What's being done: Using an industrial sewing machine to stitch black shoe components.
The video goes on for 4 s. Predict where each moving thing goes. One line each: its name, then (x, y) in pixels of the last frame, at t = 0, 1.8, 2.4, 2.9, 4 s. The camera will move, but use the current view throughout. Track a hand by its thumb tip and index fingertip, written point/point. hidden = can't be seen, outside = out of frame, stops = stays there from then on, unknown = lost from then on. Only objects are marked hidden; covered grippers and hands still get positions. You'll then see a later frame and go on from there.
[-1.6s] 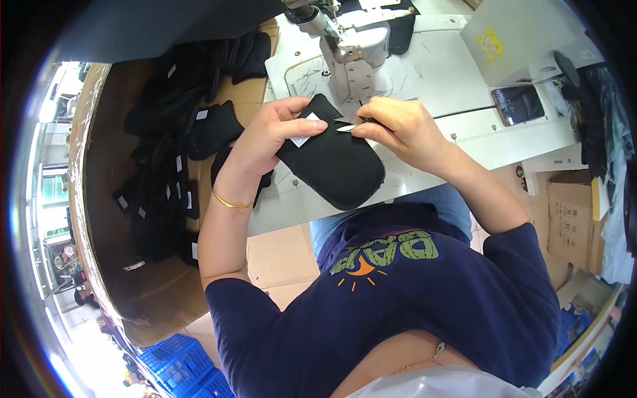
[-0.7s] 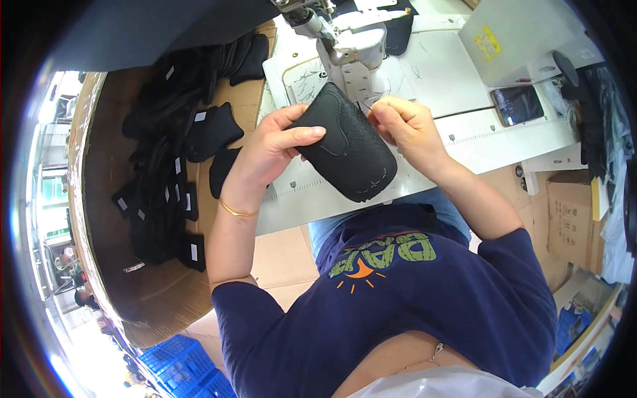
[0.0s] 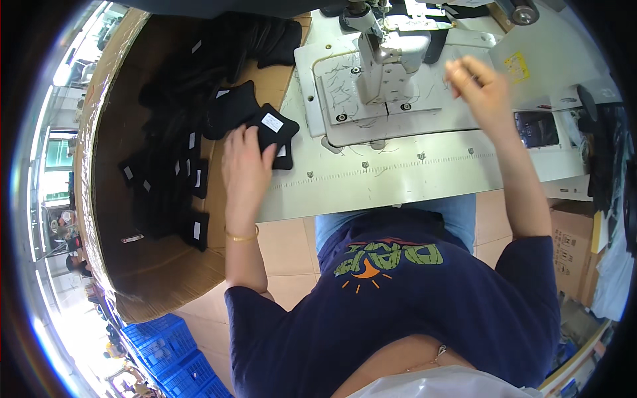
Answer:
metal thread snips: hidden (414, 78) (411, 84) (408, 62) (430, 54)
black shoe tongue piece: (269, 131) (362, 63) (398, 45) (381, 31) (401, 28)
left hand: (273, 149)/(255, 132) (324, 26)/(331, 30) (336, 72)/(356, 57) (334, 64)/(351, 38) (372, 89)/(382, 70)
right hand: (444, 64)/(449, 79) (391, 69)/(385, 101) (384, 79)/(384, 111) (384, 58)/(377, 90) (397, 54)/(395, 86)

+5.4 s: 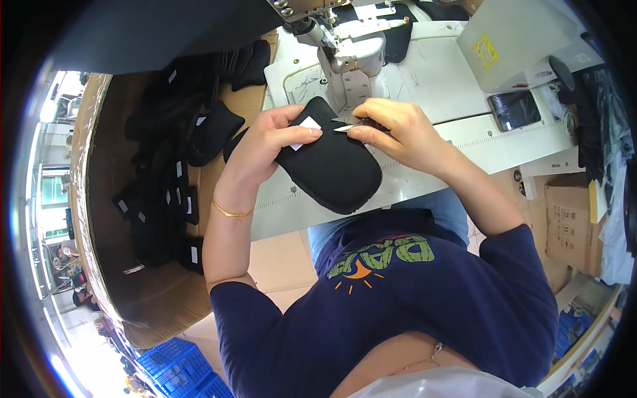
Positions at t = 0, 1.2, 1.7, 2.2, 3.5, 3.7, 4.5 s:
metal thread snips: (354, 124) hidden (376, 137) (380, 68) (364, 71) (370, 67) (386, 56)
black shoe tongue piece: (328, 161) (437, 86) hidden hidden hidden hidden hidden
black shoe tongue piece: (233, 147) (260, 141) (311, 126) (320, 90) (300, 63) (291, 57) (320, 72)
left hand: (315, 129)/(323, 123) (279, 162)/(265, 127) (279, 131)/(283, 108) (301, 49)/(310, 39) (296, 83)/(311, 58) (310, 89)/(319, 66) (334, 112)/(339, 91)
right hand: (352, 130)/(360, 118) (430, 66)/(434, 69) (356, 133)/(362, 128) (353, 72)/(353, 84) (343, 72)/(343, 100) (343, 68)/(342, 95) (354, 64)/(357, 98)

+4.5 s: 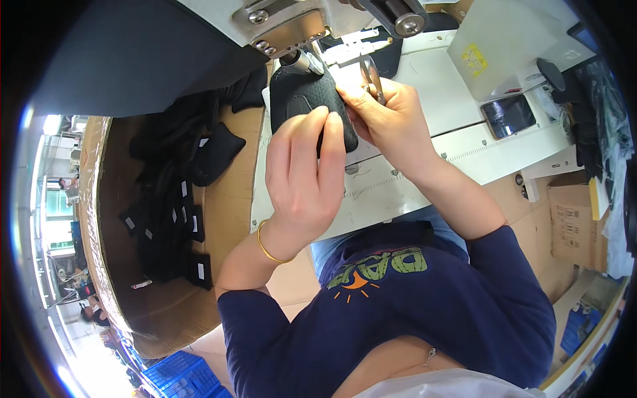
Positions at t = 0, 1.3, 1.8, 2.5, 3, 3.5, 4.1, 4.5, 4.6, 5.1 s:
metal thread snips: (371, 78) (356, 127) (357, 169) (352, 135) (367, 140) (382, 146) (366, 98) (365, 134) (366, 132) (357, 95)
black shoe tongue piece: (307, 102) (299, 136) (322, 166) (333, 168) hidden hidden hidden hidden hidden hidden
black shoe tongue piece: (215, 154) (215, 154) (215, 154) (215, 154) (212, 147) (319, 173) (305, 114) (311, 110) (303, 106) (297, 88)
left hand: (325, 135)/(328, 116) (289, 124)/(285, 103) (310, 143)/(317, 126) (308, 145)/(326, 132) (226, 141)/(212, 127) (291, 135)/(302, 122) (285, 66)/(293, 59) (284, 111)/(287, 95) (297, 121)/(307, 106) (293, 105)/(303, 81)
right hand: (342, 88)/(346, 120) (356, 125)/(353, 132) (351, 186)/(359, 156) (354, 132)/(349, 144) (413, 20)/(428, 37) (356, 154)/(355, 169) (335, 102)/(340, 131) (333, 129)/(344, 148) (335, 127)/(344, 149) (331, 98)/(327, 120)

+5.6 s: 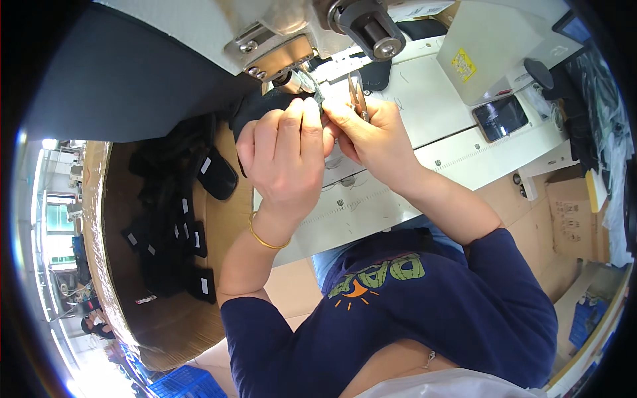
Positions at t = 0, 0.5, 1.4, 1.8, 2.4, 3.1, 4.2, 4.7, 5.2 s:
metal thread snips: (358, 99) (364, 99) (371, 113) (354, 155) (364, 198) (351, 154) (373, 155) (356, 118) (365, 142)
black shoe tongue piece: (274, 107) (301, 122) (296, 104) (292, 136) (321, 181) (330, 183) hidden hidden hidden
black shoe tongue piece: (216, 175) (216, 175) (216, 175) (216, 175) (216, 175) (216, 175) (309, 149) (301, 128) (299, 121)
left hand: (321, 121)/(310, 106) (320, 149)/(317, 133) (303, 122)/(308, 101) (289, 136)/(286, 117) (310, 159)/(318, 141) (308, 169)/(318, 159) (277, 122)/(271, 95) (279, 88)/(293, 84) (295, 139)/(305, 120)
right hand: (329, 105)/(325, 130) (338, 101)/(331, 117) (344, 111)/(333, 134) (354, 149)/(349, 151) (352, 199)/(360, 178) (342, 162)/(344, 170) (346, 155)/(351, 156) (333, 124)/(338, 138) (337, 141)/(335, 156)

